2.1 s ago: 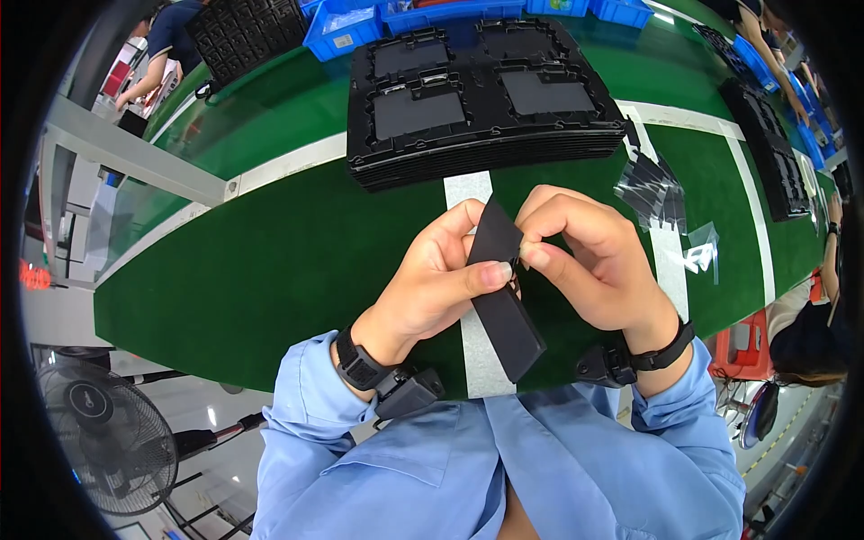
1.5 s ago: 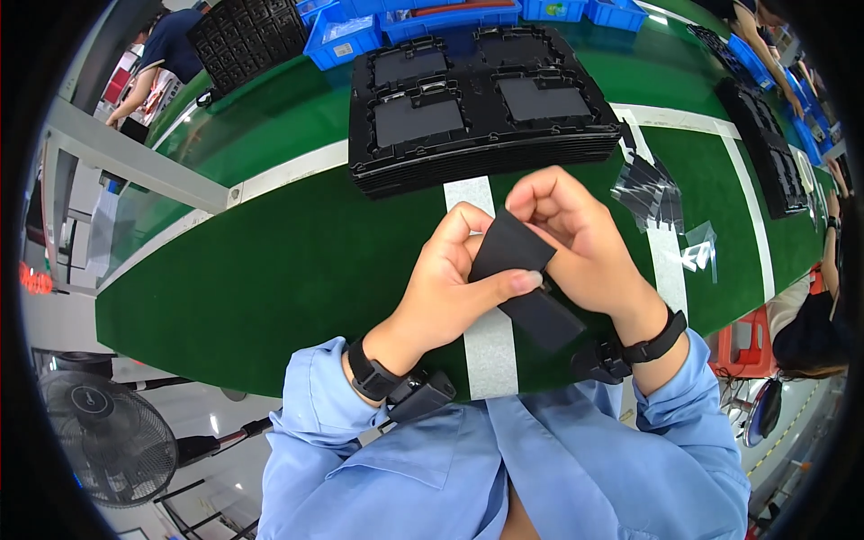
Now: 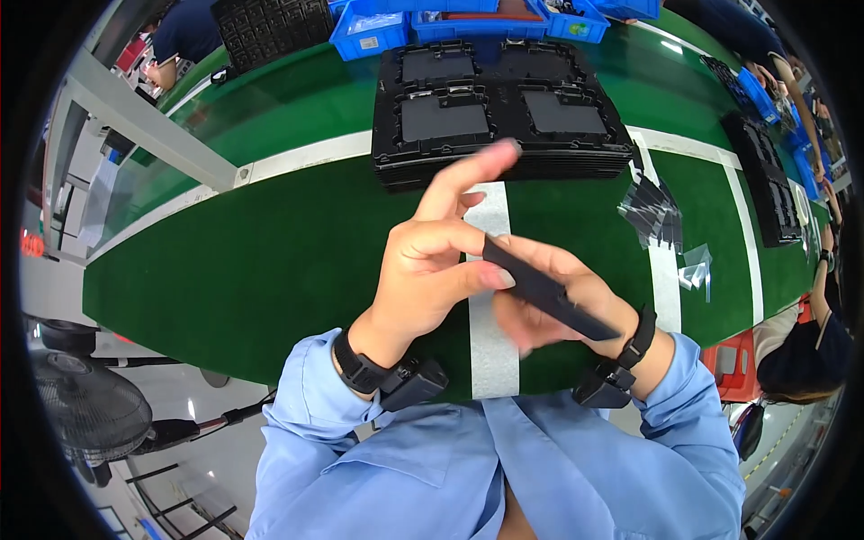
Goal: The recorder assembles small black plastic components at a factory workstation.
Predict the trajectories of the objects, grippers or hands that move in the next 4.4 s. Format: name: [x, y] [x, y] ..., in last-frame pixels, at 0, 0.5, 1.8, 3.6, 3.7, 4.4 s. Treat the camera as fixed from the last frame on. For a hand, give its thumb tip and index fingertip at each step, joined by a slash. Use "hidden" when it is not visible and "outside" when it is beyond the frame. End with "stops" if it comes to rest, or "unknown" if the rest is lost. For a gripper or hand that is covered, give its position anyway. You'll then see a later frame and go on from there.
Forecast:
black L-shaped battery: [543, 288] [513, 232] [512, 233] [505, 255] [506, 255] [515, 250]
left hand: [505, 298]/[519, 237] [481, 216]/[523, 206] [493, 228]/[496, 166] [476, 207]/[484, 216] [482, 211]/[481, 218] [482, 216]/[496, 219]
right hand: [547, 272]/[491, 272] [528, 241]/[535, 227] [517, 245]/[534, 238] [512, 258]/[524, 249] [511, 259]/[526, 251] [528, 261]/[542, 252]

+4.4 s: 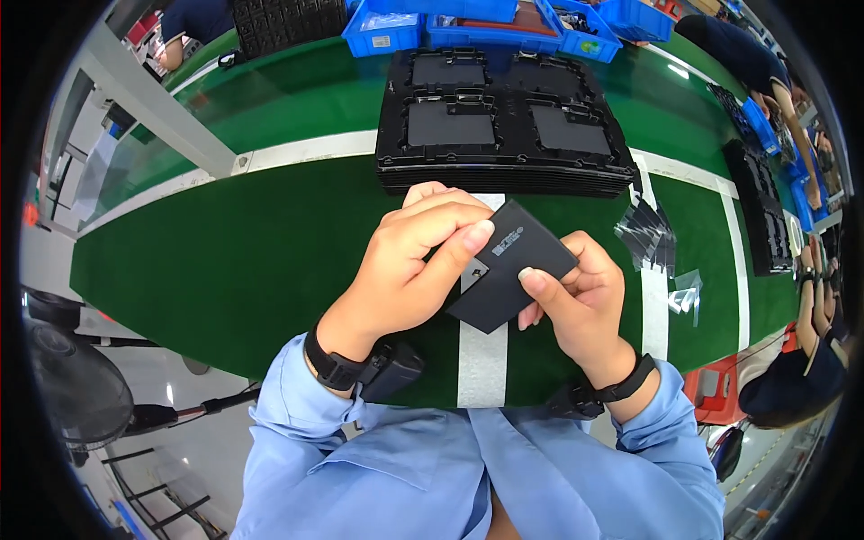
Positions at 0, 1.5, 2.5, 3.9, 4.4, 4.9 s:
black L-shaped battery: [513, 265] [496, 261] [557, 77] [712, 113] [714, 183] [719, 188]
black four-slot plastic tray: [502, 104] [502, 104] [502, 104] [726, 178] [712, 222] [716, 231]
left hand: [485, 228]/[497, 232] [492, 239]/[515, 202] [423, 150]/[384, 131] [391, 138]/[396, 121] [402, 144]/[395, 123] [404, 146]/[391, 120]
right hand: [526, 276]/[539, 268] [534, 263]/[526, 259] [587, 68]/[576, 78] [762, 274]/[756, 265] [733, 285]/[725, 293] [640, 250]/[650, 211]

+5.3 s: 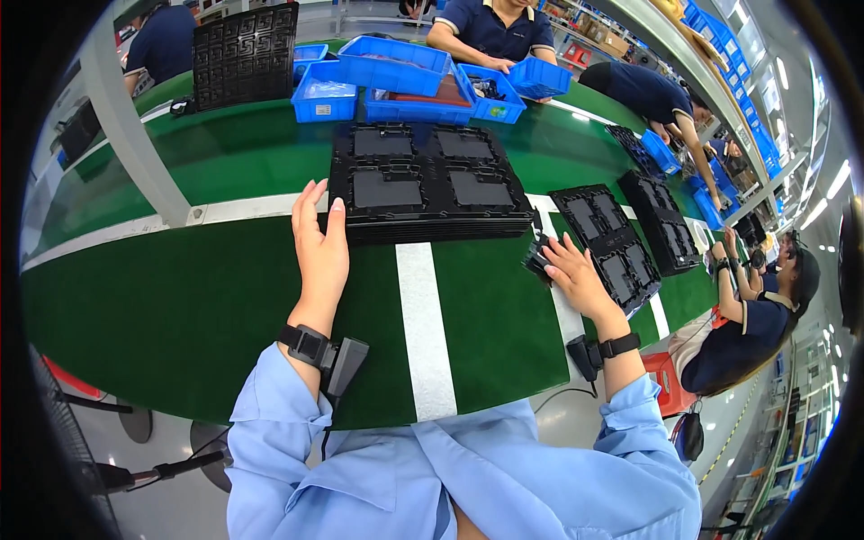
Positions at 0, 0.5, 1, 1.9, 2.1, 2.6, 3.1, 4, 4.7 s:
clear sheet of black adhesive strips: [540, 259] [442, 302] [452, 317] [449, 322] [444, 310] [412, 329] [406, 335] stops
black L-shaped battery: [385, 190] [385, 190] [385, 190] [385, 190] [385, 190] [385, 190] [381, 189] [434, 223] [442, 280]
left hand: [336, 201]/[324, 181] [441, 266]/[470, 267] [459, 308]/[463, 301] [458, 312]/[451, 302] [449, 296]/[437, 283] [416, 329]/[395, 266] [414, 333]/[389, 271] [409, 331]/[385, 269] [432, 288]/[434, 240]
right hand: [549, 270]/[545, 251] [450, 345]/[448, 292] [463, 291]/[463, 276] [491, 294]/[491, 289] [564, 287]/[564, 289] [605, 288]/[619, 284] [396, 205]/[415, 177] [468, 226]/[484, 251] [470, 274]/[462, 283]

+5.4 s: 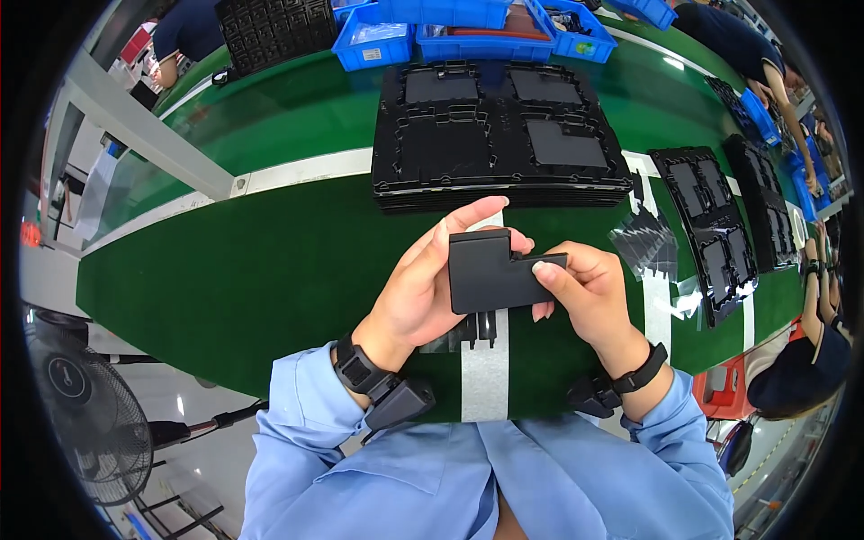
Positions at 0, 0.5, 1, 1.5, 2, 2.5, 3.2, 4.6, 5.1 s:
clear sheet of black adhesive strips: [463, 331] [463, 331] [463, 331] [463, 331] [463, 331] [463, 331] [463, 331] [460, 308] hidden
black L-shaped battery: [497, 274] [493, 276] [500, 276] [509, 281] [557, 267] [518, 294] [535, 276] [524, 326] [522, 326]
left hand: [434, 218]/[499, 197] [421, 213]/[494, 196] [436, 211]/[514, 204] [487, 276]/[471, 187] [486, 292]/[475, 220] [465, 268]/[516, 242] [472, 346]/[490, 286] [461, 348]/[491, 284] unknown
right hand: [536, 269]/[531, 277] [533, 272]/[527, 283] [543, 268]/[536, 280] [573, 276]/[539, 267] [656, 257]/[526, 249] [610, 250]/[490, 280] [564, 347]/[535, 257] [546, 380]/[523, 321] [546, 379]/[521, 320]

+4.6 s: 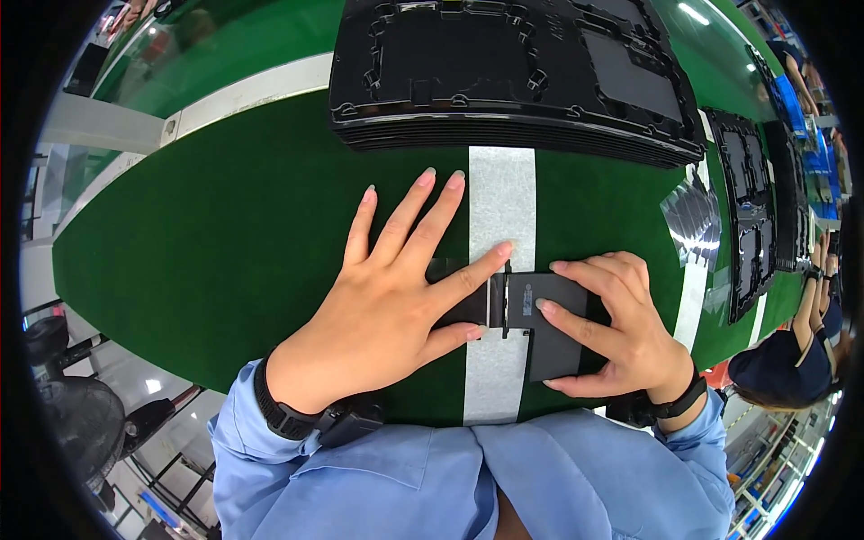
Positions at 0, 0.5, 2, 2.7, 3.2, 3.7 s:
clear sheet of black adhesive strips: [470, 300] hidden [472, 369] stops
black L-shaped battery: [551, 319] [548, 318] [577, 232] [579, 223] [584, 201] [553, 221]
right hand: [564, 377]/[549, 311] [563, 374]/[547, 308] [682, 255]/[604, 186] [638, 234]/[614, 222] [621, 224]/[608, 203] [607, 220]/[586, 209]

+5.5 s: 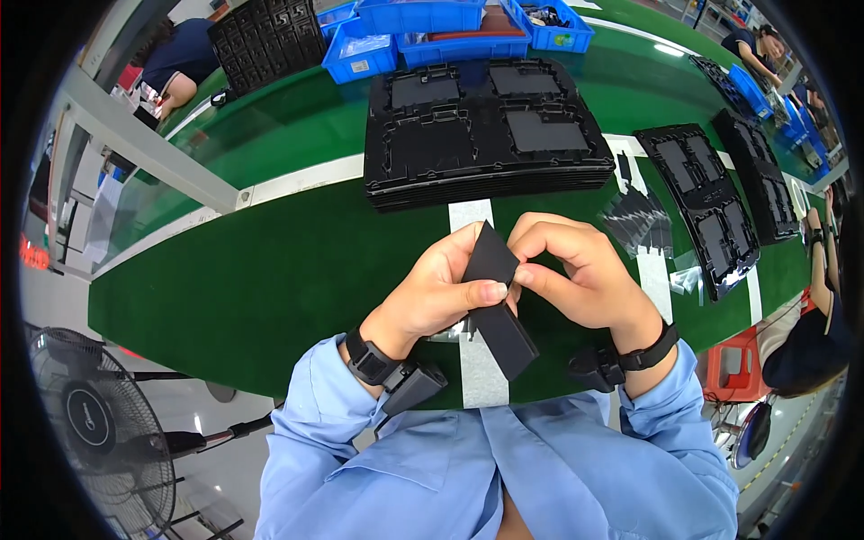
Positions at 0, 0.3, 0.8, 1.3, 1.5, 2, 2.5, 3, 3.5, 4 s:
black L-shaped battery: [497, 297] [504, 276] [512, 192] [490, 230] [484, 236] [481, 244] [493, 244] [493, 235] [494, 264] [474, 234]
left hand: [498, 288]/[502, 257] [508, 267]/[495, 240] [497, 317]/[492, 179] [465, 223]/[489, 222] [461, 213]/[487, 225] [471, 240]/[486, 171] [495, 291]/[481, 171] [524, 306]/[507, 194] [472, 262]/[453, 183] [458, 220]/[475, 182]
right hand: [517, 271]/[520, 270] [507, 241]/[511, 232] [516, 219]/[514, 188] [510, 231]/[497, 214] [499, 241]/[491, 227] [503, 240]/[490, 229] [506, 236]/[496, 230] [506, 224]/[495, 216] [505, 235]/[477, 261] [523, 219]/[517, 204]

